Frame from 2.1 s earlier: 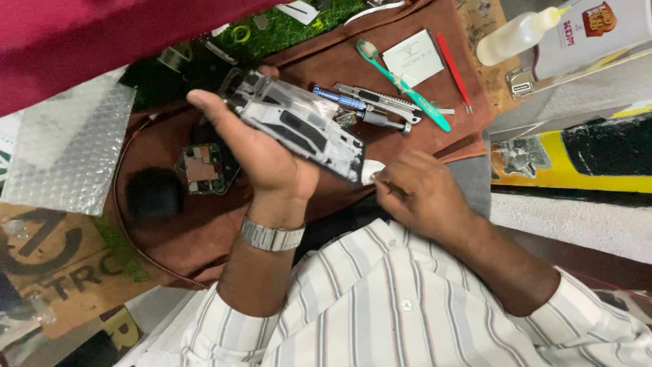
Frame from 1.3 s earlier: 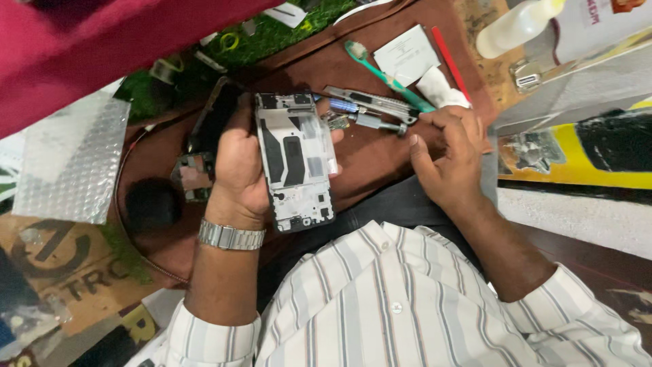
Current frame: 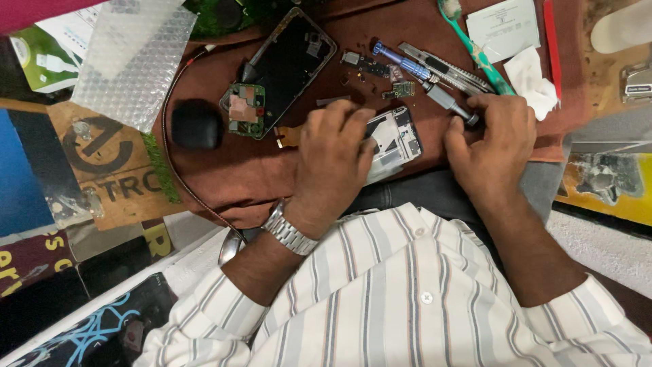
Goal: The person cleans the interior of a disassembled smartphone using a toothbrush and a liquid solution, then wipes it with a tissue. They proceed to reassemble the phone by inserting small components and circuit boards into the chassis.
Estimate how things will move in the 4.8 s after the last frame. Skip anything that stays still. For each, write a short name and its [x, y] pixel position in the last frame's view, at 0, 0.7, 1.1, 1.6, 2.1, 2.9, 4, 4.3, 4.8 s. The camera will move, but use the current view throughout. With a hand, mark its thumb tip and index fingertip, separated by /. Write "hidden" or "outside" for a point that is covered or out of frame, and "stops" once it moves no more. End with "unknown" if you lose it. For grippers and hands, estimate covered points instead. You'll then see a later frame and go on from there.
smartphone chassis: [375, 149] [362, 150] [361, 149] [359, 148] [352, 149] [362, 146] [347, 151] [345, 147] [356, 147]
tiny black phone component: hidden hidden hidden hidden hidden hidden [396, 151] [393, 151] [525, 163]
left hand: [369, 140]/[365, 109] [326, 132]/[306, 116] [328, 130]/[316, 125] [325, 122]/[309, 118] [304, 117]/[303, 101] [383, 175]/[366, 114] [385, 161]/[383, 148] [389, 166]/[386, 150] [354, 184]/[363, 115]
right hand: [459, 125]/[470, 110] [403, 168]/[407, 143] [398, 167]/[408, 149] [397, 165]/[408, 150] [401, 159]/[402, 148] [367, 85]/[375, 82] [406, 158]/[407, 142] [404, 159]/[402, 150] [527, 170]/[515, 178]

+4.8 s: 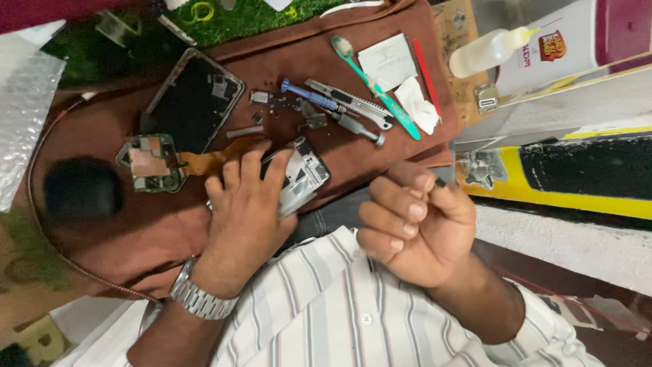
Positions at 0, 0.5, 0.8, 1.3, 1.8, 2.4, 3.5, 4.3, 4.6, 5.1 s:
smartphone chassis: [287, 181] [288, 188] [301, 190] [310, 200] [315, 206] [312, 204] [320, 204] [320, 200] [320, 202] [316, 195]
tiny black phone component: [439, 182] [388, 182] [366, 182] [354, 174] [351, 178] [347, 178] [351, 178] [355, 177] [354, 176] [350, 171]
left hand: [291, 218]/[288, 150] [281, 227]/[285, 147] [298, 234]/[294, 145] [307, 231]/[314, 154] [302, 227]/[318, 161] [305, 222]/[315, 160] [303, 211]/[322, 161] [307, 215]/[322, 159] [307, 214]/[324, 160] [313, 221]/[315, 154]

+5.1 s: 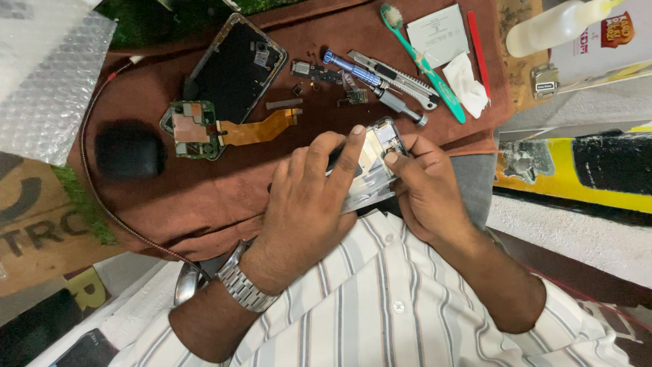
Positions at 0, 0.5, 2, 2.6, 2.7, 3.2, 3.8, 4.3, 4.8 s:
left hand: [347, 199]/[358, 129] [343, 202]/[354, 127] [340, 195]/[355, 129] [339, 196]/[356, 131] [339, 196]/[356, 132] [340, 197]/[356, 132] [335, 193]/[355, 130] stops
right hand: [390, 155]/[388, 149] [400, 155]/[406, 130] [394, 150]/[395, 144] [391, 152]/[392, 148] [392, 152]/[393, 149] [394, 151]/[395, 148] [391, 153]/[394, 150] [389, 158]/[399, 145] [389, 157]/[382, 144]

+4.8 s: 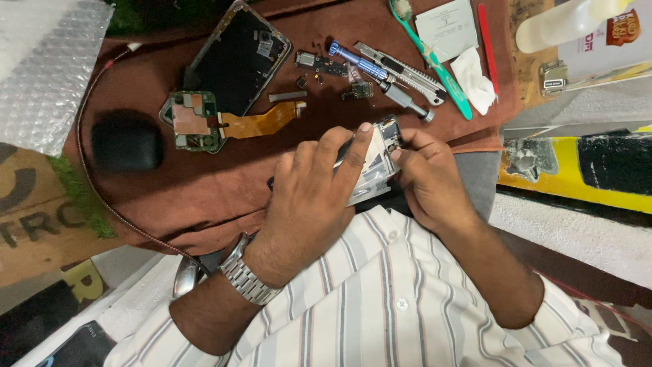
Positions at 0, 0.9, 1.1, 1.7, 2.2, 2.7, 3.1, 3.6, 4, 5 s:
smartphone chassis: [357, 170] [362, 166] [357, 166] [354, 181] [353, 187] [357, 181] [363, 184] [359, 181] [333, 178] [361, 171]
tiny black phone component: [392, 149] [395, 143] [392, 147] [366, 172] [362, 177] [370, 170] [376, 168] [364, 166] [332, 155] [376, 170]
left hand: [337, 188]/[365, 124] [371, 219]/[362, 110] [377, 202]/[346, 101] [363, 182]/[353, 160] [363, 183]/[352, 170] [364, 177]/[359, 160] [367, 173]/[355, 159] [358, 176]/[353, 153] [337, 165]/[336, 148] [369, 176]/[362, 157]
right hand: [394, 153]/[386, 139] [385, 159]/[381, 141] [385, 169]/[380, 148] [368, 198]/[360, 169] [366, 201]/[359, 170] [377, 188]/[368, 167] [380, 172]/[380, 166] [373, 173]/[363, 163] [375, 195]/[363, 161] [385, 177]/[387, 163]

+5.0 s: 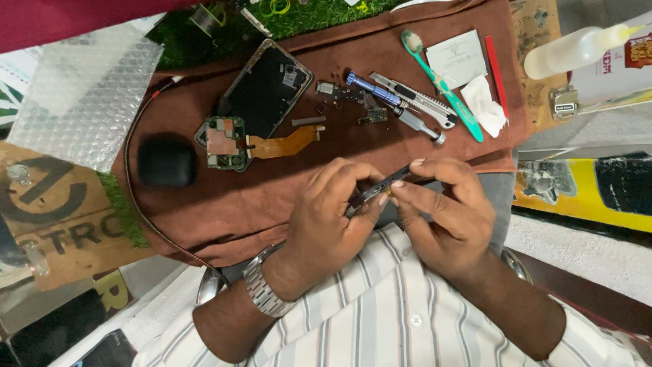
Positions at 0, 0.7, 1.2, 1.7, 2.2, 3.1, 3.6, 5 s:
smartphone chassis: [375, 192] [375, 194] [356, 175] [350, 175] [353, 176] [363, 172] [354, 168] [431, 250]
tiny black phone component: [389, 191] [387, 197] [428, 193] [485, 188] [524, 217] [487, 189] [477, 189] [574, 196]
left hand: [382, 197]/[376, 179] [382, 200]/[379, 179] [359, 173]/[353, 157] [355, 169]/[347, 155] [359, 170]/[349, 156] [362, 171]/[356, 152] [356, 163]/[352, 148] [437, 194]/[486, 154]
right hand: [398, 197]/[400, 185] [393, 199]/[397, 191] [444, 180]/[442, 179] [488, 193]/[479, 160] [518, 222]/[524, 201] [505, 188]/[491, 184] [492, 194]/[475, 170] [578, 202]/[577, 201]

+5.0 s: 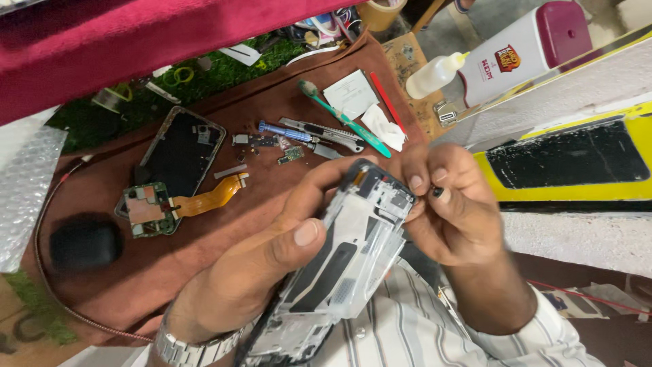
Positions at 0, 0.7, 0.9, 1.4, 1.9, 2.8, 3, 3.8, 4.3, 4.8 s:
smartphone chassis: [331, 263] [319, 266] [321, 263] [332, 252] [338, 248] [339, 230] [344, 234] [332, 231] [248, 187] [258, 191]
tiny black phone component: [437, 192] [391, 206] [393, 205] [412, 204] [410, 198] [417, 193] [400, 189] [363, 180] hidden hidden
left hand: [308, 218]/[366, 173] [320, 221]/[375, 174] [323, 220]/[376, 173] [320, 218]/[369, 166] [328, 217]/[367, 162] [340, 200]/[341, 141] [344, 204]/[348, 147] [341, 195]/[346, 154] [233, 141]/[220, 105] [248, 145]/[239, 111]
right hand: [440, 196]/[440, 194] [398, 212]/[403, 198] [402, 210]/[408, 196] [416, 209]/[427, 199] [414, 206]/[427, 197] [418, 193]/[431, 193] [403, 192]/[415, 185] [373, 191]/[377, 174] [385, 156]/[379, 153] [336, 219]/[348, 208]

